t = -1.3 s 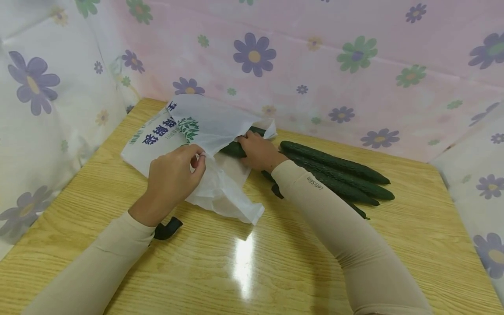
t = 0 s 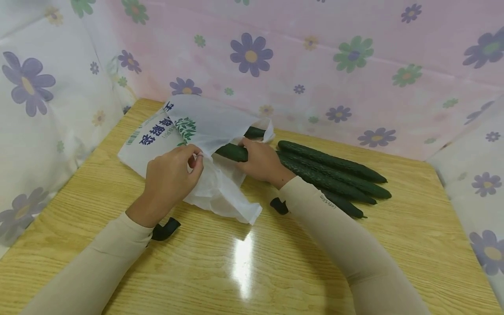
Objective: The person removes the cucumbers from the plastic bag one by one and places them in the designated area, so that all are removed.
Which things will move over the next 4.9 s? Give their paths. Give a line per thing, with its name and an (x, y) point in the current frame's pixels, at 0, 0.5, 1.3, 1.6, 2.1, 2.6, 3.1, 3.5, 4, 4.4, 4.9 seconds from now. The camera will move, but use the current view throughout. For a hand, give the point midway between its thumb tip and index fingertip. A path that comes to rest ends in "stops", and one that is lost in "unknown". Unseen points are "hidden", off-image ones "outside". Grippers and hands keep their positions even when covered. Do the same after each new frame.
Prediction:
dark green cucumber: (225, 151) (229, 155) (235, 162) (241, 167) (254, 174) (266, 178) (274, 183) (284, 183) (294, 186) (303, 190) (310, 199)
right hand: (241, 155) (249, 162) (262, 172) (270, 177) (288, 188) (303, 196) (313, 200) (321, 200) (326, 200) (337, 204) (344, 214)

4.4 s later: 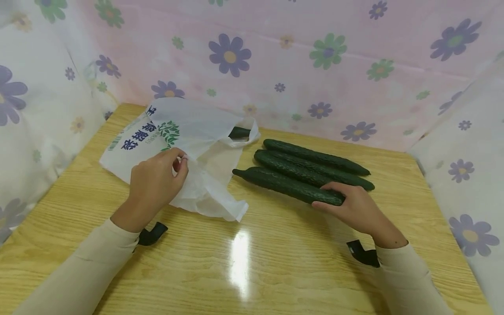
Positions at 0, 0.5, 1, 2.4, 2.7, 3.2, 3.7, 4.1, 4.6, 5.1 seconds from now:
dark green cucumber: (288, 186) (296, 195) (289, 197) (290, 197) (290, 197) (290, 196) (284, 194) stops
right hand: (322, 198) (329, 207) (323, 213) (325, 212) (330, 214) (331, 212) (331, 212) (333, 213) (326, 211) (309, 205)

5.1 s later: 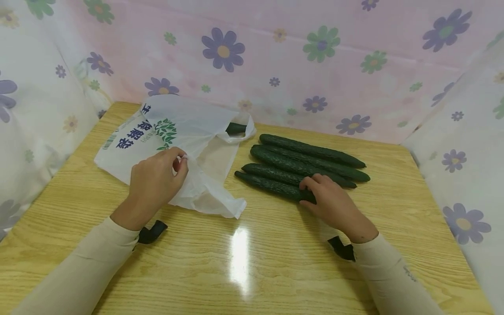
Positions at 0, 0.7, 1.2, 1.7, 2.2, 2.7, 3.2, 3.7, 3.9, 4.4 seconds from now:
long dark green cucumber: (236, 129) (236, 129) (236, 129) (236, 129) (236, 129) (223, 132) (220, 133) (220, 135) (219, 137) (215, 132)
right hand: (306, 199) (286, 192) (245, 171) (222, 156) (223, 138) (227, 131) (230, 134) (232, 137) (231, 140) (222, 134)

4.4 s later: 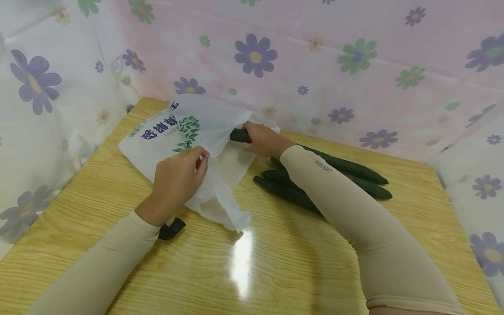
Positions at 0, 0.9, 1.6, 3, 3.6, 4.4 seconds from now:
long dark green cucumber: (239, 135) (233, 151) (247, 167) (284, 189) (299, 209) (310, 215)
right hand: (245, 138) (253, 155) (276, 173) (327, 205) (346, 222) (359, 232)

